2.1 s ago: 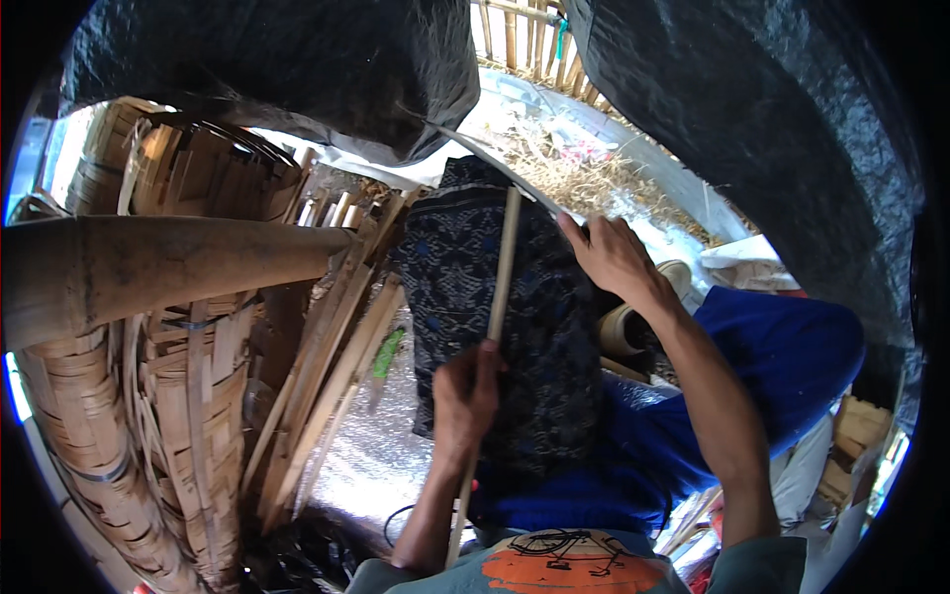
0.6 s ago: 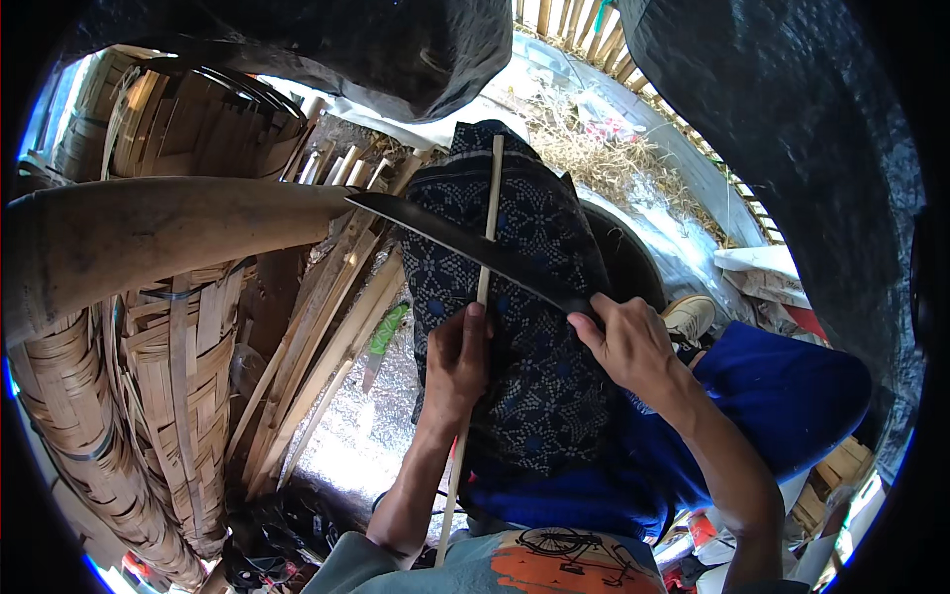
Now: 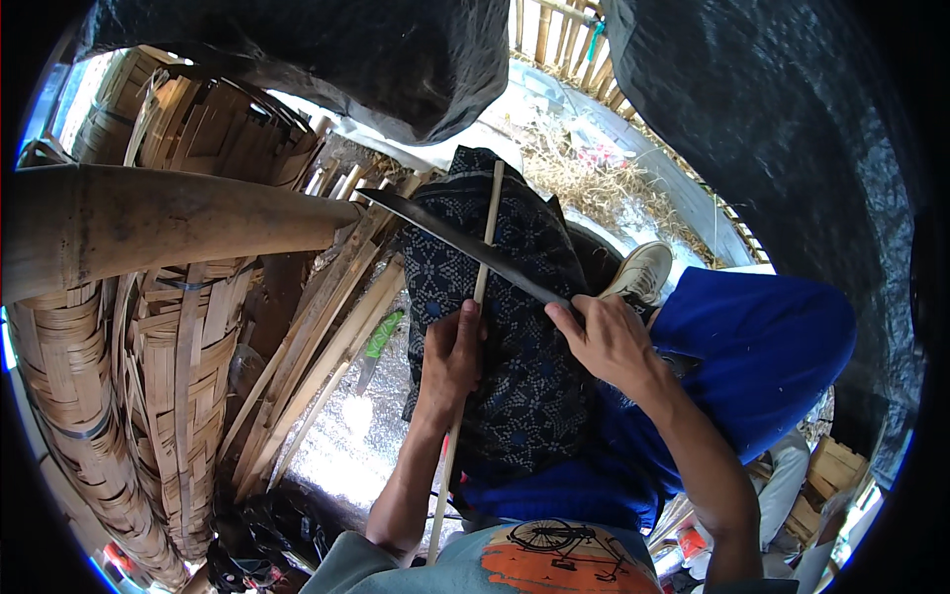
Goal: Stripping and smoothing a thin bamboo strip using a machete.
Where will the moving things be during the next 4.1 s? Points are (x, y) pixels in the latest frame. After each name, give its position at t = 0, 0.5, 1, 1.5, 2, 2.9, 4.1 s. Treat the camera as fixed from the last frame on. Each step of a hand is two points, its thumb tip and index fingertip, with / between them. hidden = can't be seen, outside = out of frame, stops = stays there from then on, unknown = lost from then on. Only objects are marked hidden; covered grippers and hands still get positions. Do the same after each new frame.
machete: (490, 258) (469, 258) (507, 282) (489, 287) (476, 264) (502, 271) (480, 204)
thin bamboo strip: (473, 312) (463, 319) (484, 334) (478, 340) (469, 331) (478, 324) (476, 325)
left hand: (469, 300)/(482, 341) (457, 309)/(473, 351) (478, 324)/(483, 357) (479, 335)/(471, 360) (467, 325)/(463, 346) (478, 313)/(475, 353) (472, 319)/(475, 356)
right hand: (548, 311)/(585, 328) (521, 295)/(569, 307) (547, 325)/(587, 344) (537, 328)/(571, 348) (511, 294)/(551, 314) (548, 316)/(581, 336) (517, 242)/(551, 258)

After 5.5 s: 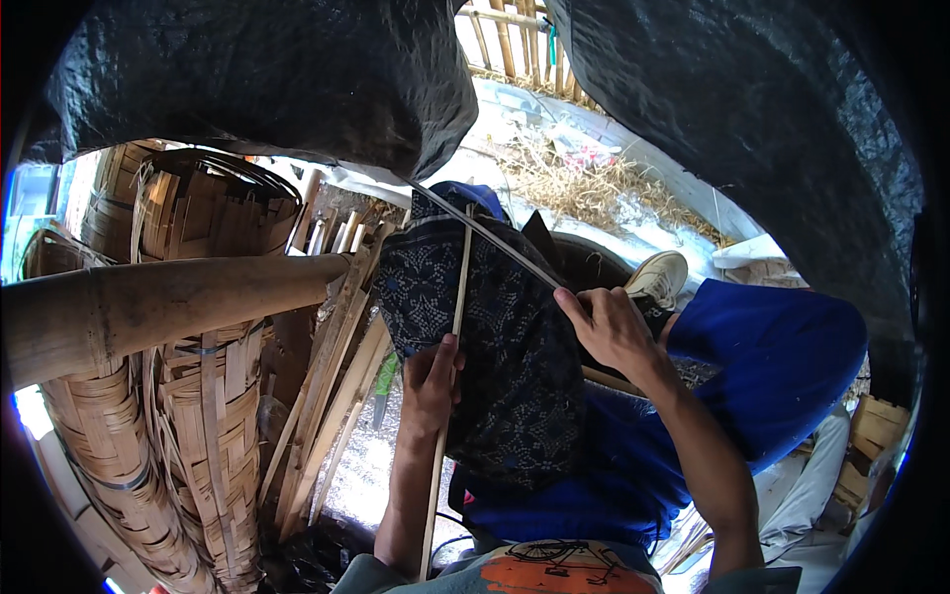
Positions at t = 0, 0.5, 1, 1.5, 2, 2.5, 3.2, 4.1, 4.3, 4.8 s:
machete: (512, 254) (489, 252) (526, 166) (504, 252) (540, 249) (500, 298) (477, 302) (465, 225) (462, 216) (471, 214)
thin bamboo strip: (454, 342) (451, 353) (463, 360) (472, 354) (456, 342) (473, 369) (463, 369) (470, 382) (467, 368) (466, 379)
left hand: (448, 333)/(461, 371) (444, 348)/(460, 384) (457, 356)/(469, 388) (471, 347)/(472, 374) (452, 337)/(467, 371) (471, 369)/(462, 394) (461, 371)/(463, 409) (464, 381)/(468, 424) (459, 368)/(466, 411) (470, 387)/(474, 429)
right hand: (572, 310)/(553, 287) (535, 290)/(573, 308) (563, 220)/(583, 247) (553, 297)/(566, 287) (578, 296)/(561, 269) (560, 343)/(595, 364) (533, 337)/(574, 349) (506, 269)/(549, 279) (504, 245)/(552, 260) (530, 251)/(556, 251)

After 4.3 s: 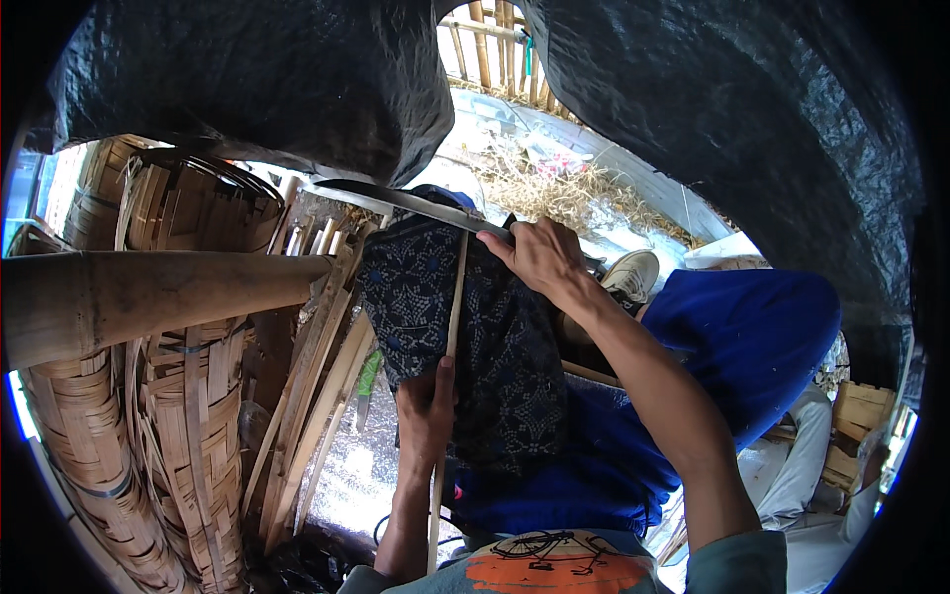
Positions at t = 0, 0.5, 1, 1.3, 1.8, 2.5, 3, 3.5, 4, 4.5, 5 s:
machete: (442, 214) (450, 213) (501, 252) (482, 282) (468, 192) (467, 304) (454, 284) (464, 283) (473, 231) (495, 252) (486, 236)
thin bamboo strip: (450, 359) (449, 370) (450, 310) (451, 315) (455, 340) (439, 347) (447, 349) (444, 342) (459, 369) (447, 334) (447, 337)
left hand: (443, 359)/(451, 403) (454, 377)/(459, 421) (446, 304)/(449, 350) (450, 309)/(447, 356) (446, 336)/(449, 382) (439, 354)/(436, 391) (442, 351)/(445, 387) (439, 343)/(439, 374) (455, 365)/(455, 389) (437, 331)/(444, 372) (443, 335)/(445, 371)
right hand: (483, 241)/(529, 255) (508, 247)/(532, 247) (548, 315)/(560, 292) (537, 323)/(573, 342) (525, 258)/(504, 231) (530, 341)/(564, 363) (507, 321)/(550, 337) (514, 322)/(558, 336) (508, 266)/(543, 287) (553, 302)/(585, 326) (531, 292)/(557, 293)

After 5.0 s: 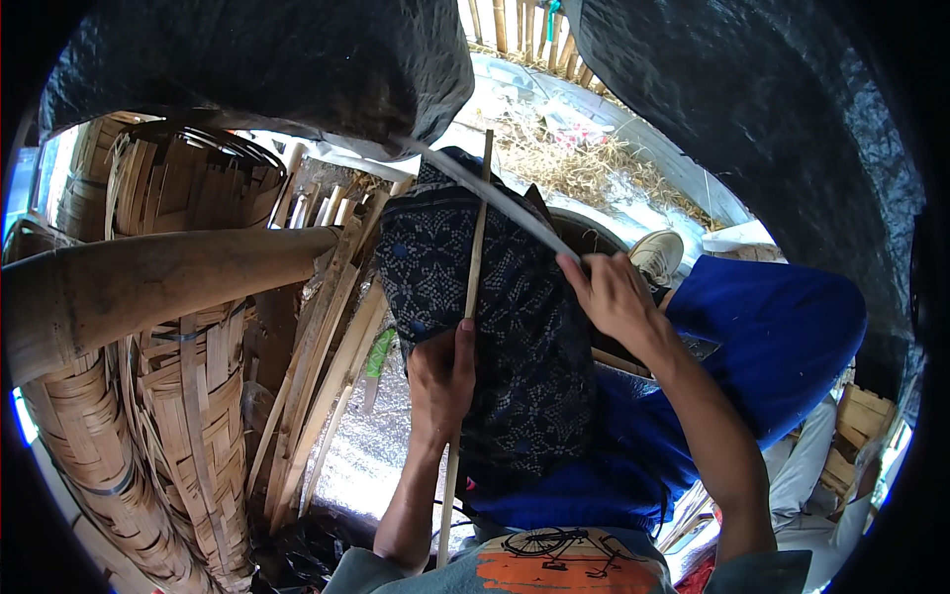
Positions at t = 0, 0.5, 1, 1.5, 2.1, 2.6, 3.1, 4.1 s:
machete: (512, 211) (493, 256) (516, 269) (518, 246) (491, 238) (497, 239) (504, 264) (463, 240)
thin bamboo strip: (469, 321) (466, 323) (475, 321) (498, 342) (458, 302) (455, 315) (476, 309) (456, 308)
left hand: (465, 319)/(465, 356) (463, 325)/(462, 357) (476, 324)/(465, 355) (497, 346)/(483, 376) (467, 299)/(469, 331) (450, 348)/(442, 382) (474, 311)/(462, 342) (452, 307)/(454, 344)
right hand: (559, 273)/(585, 276) (566, 289)/(562, 273) (587, 316)/(620, 341) (567, 289)/(607, 303) (563, 307)/(546, 282) (562, 308)/(558, 281) (561, 312)/(595, 330) (516, 276)/(559, 289)

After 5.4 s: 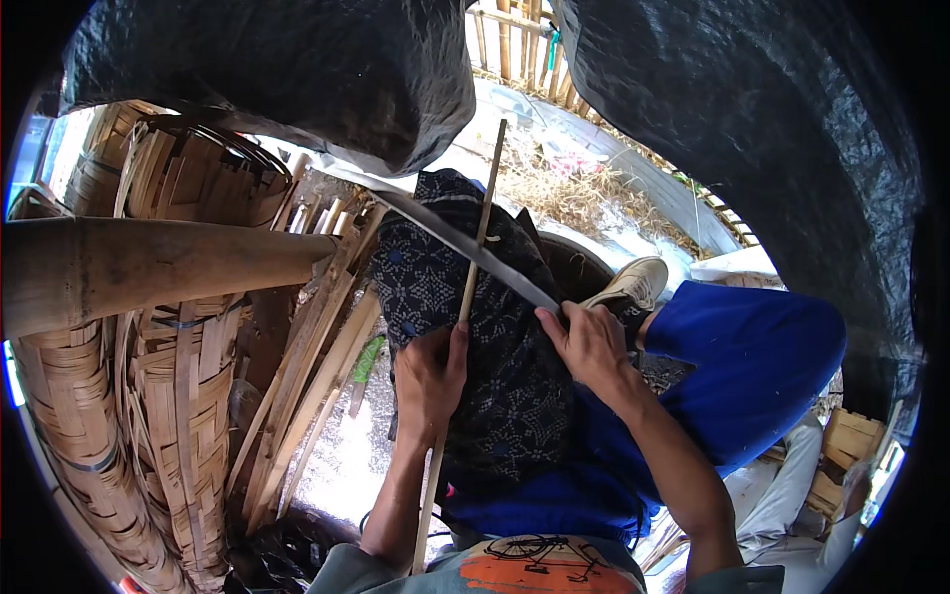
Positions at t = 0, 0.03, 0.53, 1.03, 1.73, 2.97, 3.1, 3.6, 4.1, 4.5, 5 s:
machete: (490, 263) (491, 256) (461, 218) (465, 226) (531, 193) (562, 219) (525, 253) (502, 263) (538, 162) (530, 261) (498, 286)
left hand: (462, 322)/(453, 352) (463, 323)/(455, 352) (456, 318)/(457, 349) (451, 318)/(456, 358) (459, 337)/(465, 380) (463, 329)/(456, 361) (466, 325)/(459, 355) (471, 334)/(464, 359) (464, 331)/(458, 364) (468, 315)/(462, 354) (478, 325)/(466, 349)
right hand: (537, 312)/(567, 326) (538, 309)/(567, 324) (505, 265)/(536, 276) (512, 268)/(548, 284) (555, 228)/(570, 259) (591, 264)/(600, 308) (574, 298)/(592, 328) (550, 315)/(578, 332) (557, 210)/(563, 267) (567, 304)/(581, 348) (548, 338)/(576, 360)

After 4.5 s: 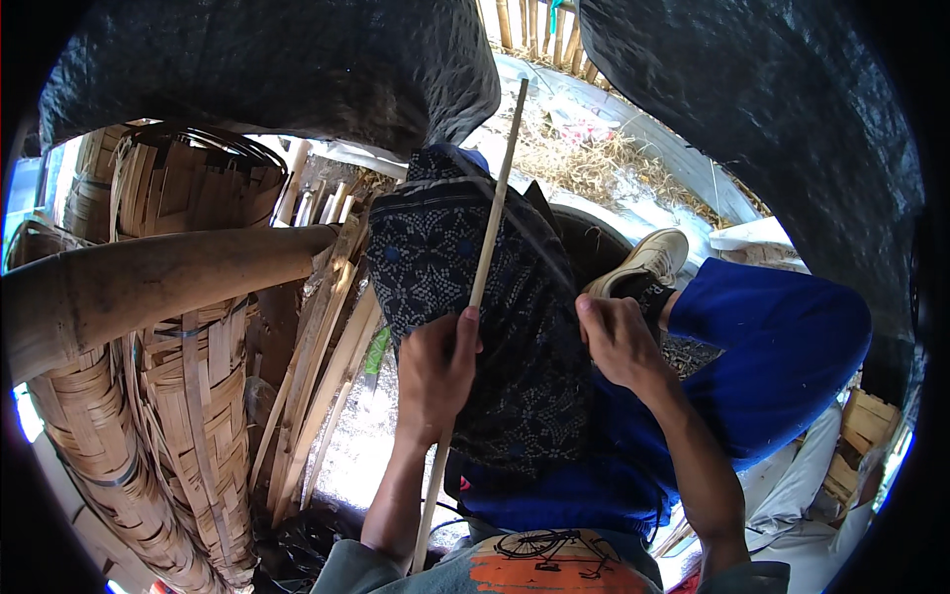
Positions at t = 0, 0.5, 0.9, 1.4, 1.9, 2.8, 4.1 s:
machete: (537, 247) (505, 274) (491, 266) (511, 152) (484, 268) (559, 245) (596, 181)
thin bamboo strip: (475, 304) (481, 313) (481, 324) (484, 330) (451, 311) (472, 314) (490, 295)
left hand: (472, 310)/(468, 351) (484, 319)/(473, 345) (484, 323)/(476, 352) (482, 339)/(476, 367) (443, 310)/(458, 354) (468, 323)/(463, 340) (490, 303)/(487, 332)
right hand: (579, 294)/(595, 338) (560, 328)/(591, 350) (537, 313)/(566, 329) (556, 229)/(546, 194) (544, 323)/(577, 340) (589, 290)/(599, 327) (612, 268)/(600, 321)

